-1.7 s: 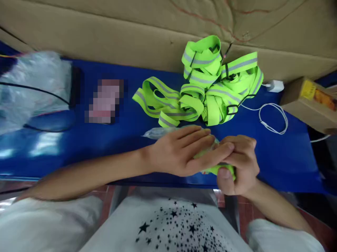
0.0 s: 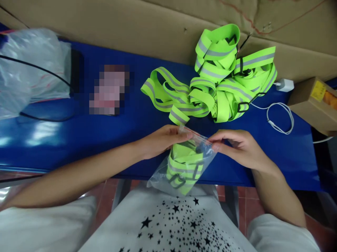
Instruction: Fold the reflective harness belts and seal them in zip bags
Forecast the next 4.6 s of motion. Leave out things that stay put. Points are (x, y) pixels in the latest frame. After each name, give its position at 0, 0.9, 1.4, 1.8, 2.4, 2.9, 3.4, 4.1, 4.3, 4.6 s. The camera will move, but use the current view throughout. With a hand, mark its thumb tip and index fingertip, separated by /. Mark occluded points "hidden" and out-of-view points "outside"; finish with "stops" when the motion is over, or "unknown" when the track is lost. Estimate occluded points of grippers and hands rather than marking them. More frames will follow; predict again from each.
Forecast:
clear zip bag with folded neon belt: (183, 162) (188, 148) (190, 153) (191, 157) (191, 165) (190, 171) (188, 174) (172, 57) (166, 77) (166, 79)
left hand: (195, 134)/(200, 136) (183, 115)/(192, 119) (190, 128)/(197, 126) (193, 136)/(201, 134) (193, 134)/(196, 137) (196, 143)/(195, 143) (193, 140)/(195, 145) (166, 54)/(153, 17) (159, 58)/(155, 51) (170, 88)/(167, 55)
right hand: (209, 148)/(205, 143) (213, 128)/(213, 133) (210, 132)/(213, 134) (209, 138)/(212, 140) (204, 144)/(207, 145) (201, 147)/(202, 147) (201, 149)/(201, 150) (256, 119)/(237, 118) (237, 128)/(225, 125) (212, 137)/(206, 133)

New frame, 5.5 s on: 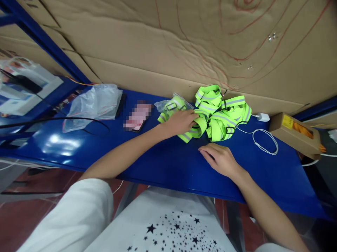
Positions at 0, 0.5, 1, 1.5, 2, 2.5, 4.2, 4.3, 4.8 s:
neon reflective harness belt: (193, 126) (222, 87) (238, 114) (213, 125) (211, 130) (211, 133) (211, 142) (214, 139) (218, 129)
left hand: (195, 121)/(198, 117) (218, 60)/(239, 61) (233, 31)/(248, 46) (204, 99)/(215, 83) (211, 105)/(212, 92) (203, 105)/(202, 98) outside outside (222, 92)/(223, 81)
right hand: (203, 151)/(199, 150) (221, 113)/(223, 74) (260, 85)/(273, 47) (219, 113)/(223, 76) (216, 108)/(212, 82) (212, 114)/(207, 92) outside outside (242, 89)/(232, 51)

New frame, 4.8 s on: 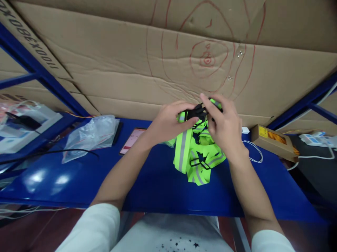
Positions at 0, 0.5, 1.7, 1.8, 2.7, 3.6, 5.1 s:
neon reflective harness belt: (198, 147) (195, 147) (199, 137) (200, 137) (195, 138) (194, 143) (187, 148)
left hand: (199, 120)/(199, 112) (197, 119)/(199, 111) (206, 126)/(202, 97) (208, 124)/(205, 108) (205, 128)/(205, 120) (205, 148)/(208, 140) (204, 147)/(209, 144)
right hand: (214, 116)/(200, 95) (213, 113)/(204, 95) (215, 103)/(205, 109) (214, 102)/(209, 115) (204, 113)/(206, 104) (201, 114)/(202, 119) (187, 133)/(187, 118)

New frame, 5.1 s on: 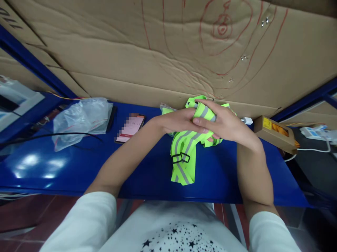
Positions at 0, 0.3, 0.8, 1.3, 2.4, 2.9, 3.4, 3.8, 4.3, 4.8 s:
neon reflective harness belt: (192, 138) (198, 134) (197, 131) (200, 126) (200, 119) (209, 113) (201, 109) (203, 108) (205, 112) (202, 113)
left hand: (212, 138)/(217, 134) (210, 143)/(215, 142) (213, 135)/(215, 134) (208, 140)/(213, 136) (211, 125)/(211, 115) (212, 135)/(212, 123) (206, 132)/(209, 116) (210, 124)/(208, 113) (205, 130)/(204, 121) (207, 128)/(204, 118)
right hand: (192, 122)/(192, 104) (208, 106)/(210, 107) (207, 106)/(204, 114) (213, 97)/(209, 103) (199, 104)/(198, 89) (209, 101)/(211, 98) (206, 113)/(202, 87) (201, 111)/(201, 87) (209, 93)/(210, 100) (206, 96)/(204, 97)

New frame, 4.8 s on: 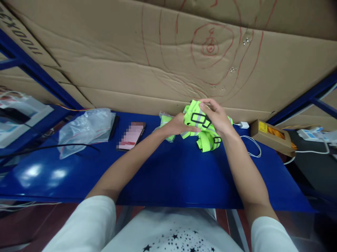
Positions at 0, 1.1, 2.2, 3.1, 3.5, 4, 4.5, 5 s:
neon reflective harness belt: (197, 118) (191, 117) (206, 142) (208, 151) (215, 175) (204, 181) (200, 181) (205, 182)
clear zip bag: hidden hidden hidden (168, 158) (183, 164) (177, 159) (176, 157) (176, 162)
left hand: (202, 132)/(200, 123) (199, 133)/(203, 116) (187, 159)/(188, 138) (181, 143)/(178, 140) (183, 172)/(185, 151) (161, 155)/(161, 144) (156, 161)/(152, 154) (183, 178)/(186, 161)
right hand: (199, 103)/(199, 104) (185, 127)/(188, 103) (202, 146)/(207, 133) (203, 154)/(208, 140) (217, 182)/(203, 159) (204, 193)/(192, 171) (198, 189)/(189, 169) (206, 192)/(193, 171)

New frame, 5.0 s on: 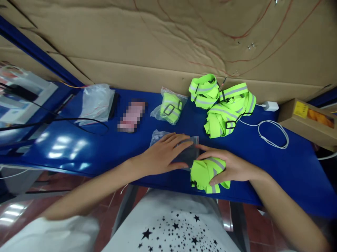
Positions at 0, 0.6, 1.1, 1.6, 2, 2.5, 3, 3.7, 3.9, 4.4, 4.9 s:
neon reflective harness belt: (209, 174) (221, 153) (222, 149) (214, 153) (207, 150) (211, 152) (205, 150) (190, 163) (183, 166) (176, 164) (176, 156)
clear zip bag: (176, 148) (181, 154) (178, 147) (179, 149) (178, 141) (186, 151) (187, 147) (192, 155) (186, 162) (180, 159) (178, 153)
left hand: (183, 167)/(188, 148) (195, 174)/(200, 137) (203, 166)/(205, 131) (209, 174)/(214, 140) (200, 155)/(202, 130) (212, 170)/(207, 142) (216, 165)/(210, 138) (224, 165)/(216, 146) (205, 158)/(207, 139) (191, 144)/(192, 139) (183, 128)/(187, 135)
right hand: (208, 186)/(195, 160) (215, 157)/(212, 138) (216, 153)/(216, 135) (209, 161)/(208, 140) (213, 157)/(203, 143) (208, 176)/(208, 136) (206, 153)/(214, 151) (214, 182)/(204, 173) (203, 161)/(198, 161) (200, 161)/(201, 159) (201, 144)/(201, 144)

